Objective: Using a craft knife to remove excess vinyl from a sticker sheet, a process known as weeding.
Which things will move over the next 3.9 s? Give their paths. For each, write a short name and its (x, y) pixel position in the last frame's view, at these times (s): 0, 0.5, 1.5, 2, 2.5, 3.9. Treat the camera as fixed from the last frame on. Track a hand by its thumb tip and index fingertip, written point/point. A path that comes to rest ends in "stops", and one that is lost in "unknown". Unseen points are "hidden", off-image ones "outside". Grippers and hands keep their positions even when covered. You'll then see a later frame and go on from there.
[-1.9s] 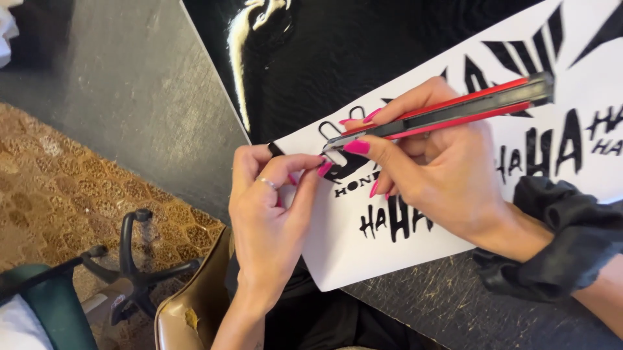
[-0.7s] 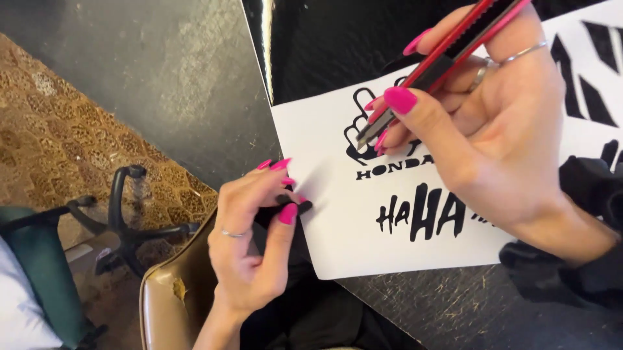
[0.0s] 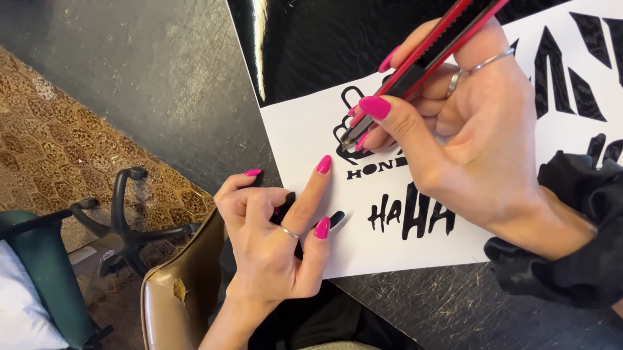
red and black craft knife: (435, 49) (436, 45) (453, 48) (493, 33) (462, 292) (479, 279)
bunch of black vinyl scraps: (288, 200) (292, 199) (316, 184) (303, 178) (311, 105) hidden
left hand: (317, 219)/(321, 169) (322, 216)/(325, 169) (363, 217)/(352, 152) (347, 215)/(336, 149) (345, 167)/(350, 153) (366, 148)/(359, 158)
right hand: (365, 99)/(397, 61) (369, 99)/(400, 62) (394, 86)/(431, 51) (431, 53)/(462, 37) (443, 295)/(439, 267) (435, 250)/(436, 238)

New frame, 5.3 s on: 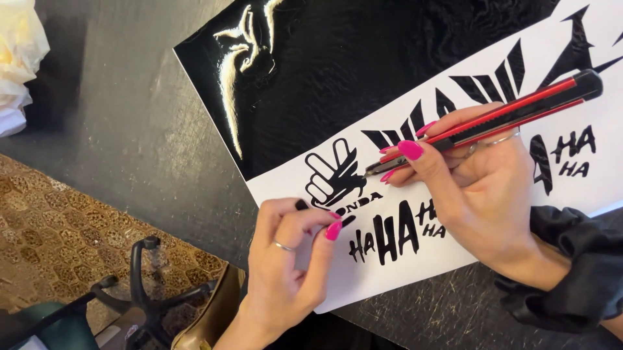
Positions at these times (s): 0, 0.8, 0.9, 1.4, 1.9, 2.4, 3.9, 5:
red and black craft knife: (482, 123) (463, 138) (459, 142) (456, 145) (460, 139) (446, 155) (464, 149) (469, 135)
bunch of black vinyl scraps: (303, 206) (306, 193) (295, 183) (304, 176) (293, 205) (304, 205) (307, 160) (301, 163)
left hand: (324, 230)/(329, 212) (341, 231)/(339, 182) (334, 207)/(334, 181) (344, 195)/(348, 183) (322, 235)/(314, 189) (342, 238)/(325, 191) (327, 188)/(341, 153) (323, 184)/(333, 175)
right hand: (406, 142)/(418, 143) (396, 159)/(399, 162) (394, 165)/(396, 166) (388, 162)/(401, 154) (393, 155)/(411, 148) (372, 172)/(396, 159) (394, 156)/(401, 168) (398, 138)/(424, 131)

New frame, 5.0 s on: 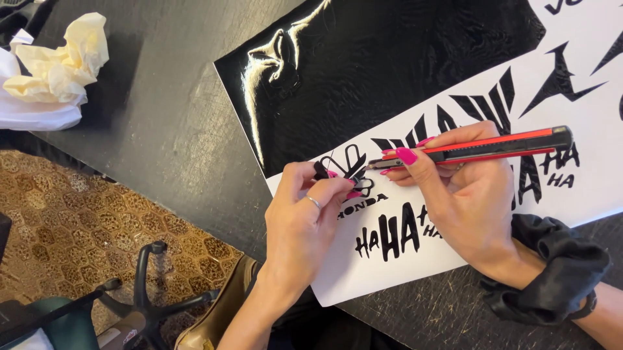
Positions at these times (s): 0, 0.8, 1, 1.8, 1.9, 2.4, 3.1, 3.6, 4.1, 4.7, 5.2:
red and black craft knife: (469, 151) (475, 153) (476, 154) (418, 229) (419, 204) (444, 157) (455, 157) (453, 155) (452, 153) (451, 153) (457, 155)
bunch of black vinyl scraps: (320, 170) (280, 209) (281, 209) (267, 224) (269, 217) (291, 225) (296, 208) (311, 210) (316, 208) (319, 207) (321, 204)
left hand: (338, 190)/(348, 183) (295, 238)/(276, 201) (294, 235)/(277, 198) (301, 247)/(284, 239) (301, 245)/(292, 242) (288, 227)/(293, 215) (303, 215)/(288, 191) (340, 221)/(332, 193) (352, 229)/(337, 190) (354, 230)/(339, 190) (356, 228)/(340, 186)
right hand: (408, 151)/(430, 146) (412, 151)/(435, 149) (411, 151)/(427, 157) (378, 229)/(363, 203) (379, 209)/(358, 186) (385, 171)/(386, 153) (389, 168)/(388, 167) (390, 167)/(388, 164) (390, 165)/(385, 165) (387, 166)/(383, 166) (389, 166)/(388, 163)

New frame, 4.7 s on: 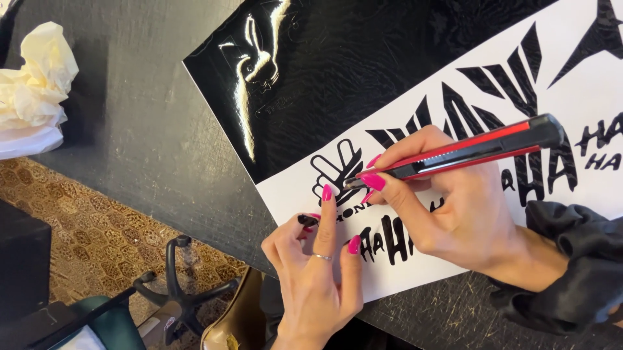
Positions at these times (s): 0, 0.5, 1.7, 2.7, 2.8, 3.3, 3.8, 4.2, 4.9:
red and black craft knife: (453, 156) (460, 159) (452, 157) (461, 160) (455, 160) (454, 195) (448, 156) (446, 155) (443, 164)
bunch of black vinyl scraps: (308, 221) (309, 218) (313, 219) (310, 218) (312, 216) (258, 221) (280, 253) (279, 224) (283, 219)
left hand: (349, 244)/(328, 200) (352, 241)/(329, 197) (358, 243)/(330, 197) (359, 246)/(329, 194) (363, 242)/(333, 193) (309, 232)/(305, 232) (289, 245)/(287, 239) (304, 236)/(291, 205) (314, 237)/(299, 200)
right hand: (375, 177)/(372, 176) (378, 177)/(377, 172) (373, 176)/(378, 166) (378, 173)/(384, 164) (376, 175)/(382, 166) (365, 212)/(367, 199) (371, 174)/(372, 167) (369, 172)/(372, 165) (367, 179)/(368, 171)

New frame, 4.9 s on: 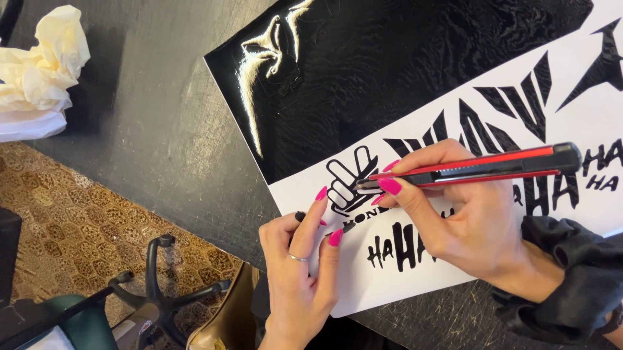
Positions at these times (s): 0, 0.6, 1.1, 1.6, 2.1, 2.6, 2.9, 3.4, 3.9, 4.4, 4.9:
red and black craft knife: (469, 170) (482, 168) (470, 165) (509, 193) (539, 120) (538, 112) (530, 125) (510, 168) (500, 195) (518, 212) (514, 199)
bunch of black vinyl scraps: (301, 217) (305, 217) (322, 215) (284, 215) (295, 219) (278, 237) (296, 252) (285, 264) (291, 240) (317, 249) (369, 269)
left hand: (330, 236)/(319, 198) (340, 239)/(325, 196) (364, 234)/(346, 194) (334, 233)/(327, 229) (303, 219)/(258, 188) (289, 238)/(234, 199) (298, 256)/(293, 245) (293, 267)/(288, 251) (244, 301)/(271, 218) (191, 299)/(273, 224) (226, 327)/(322, 215)
right hand: (393, 180)/(392, 173) (397, 180)/(399, 170) (392, 178)/(394, 170) (405, 219)/(403, 197) (436, 148)/(438, 132) (452, 128)/(447, 123) (446, 159)/(430, 135) (437, 176)/(433, 157) (428, 204)/(423, 180) (457, 221)/(437, 208) (429, 235)/(413, 227)

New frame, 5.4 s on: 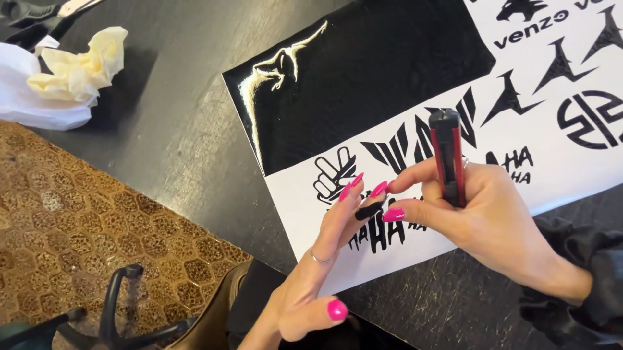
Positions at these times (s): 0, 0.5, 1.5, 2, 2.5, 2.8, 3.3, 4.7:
red and black craft knife: (449, 163) (460, 164) (435, 326) outside outside outside outside outside
bunch of black vinyl scraps: (369, 211) (388, 205) (372, 244) (606, 345) outside outside outside hidden
left hand: (349, 241)/(365, 186) (381, 287)/(362, 209) (242, 274)/(273, 160) (163, 298)/(218, 187) outside outside outside (550, 302)/(540, 290)
right hand: (393, 206)/(399, 202) (399, 202)/(407, 200) (420, 252)/(399, 249) unknown

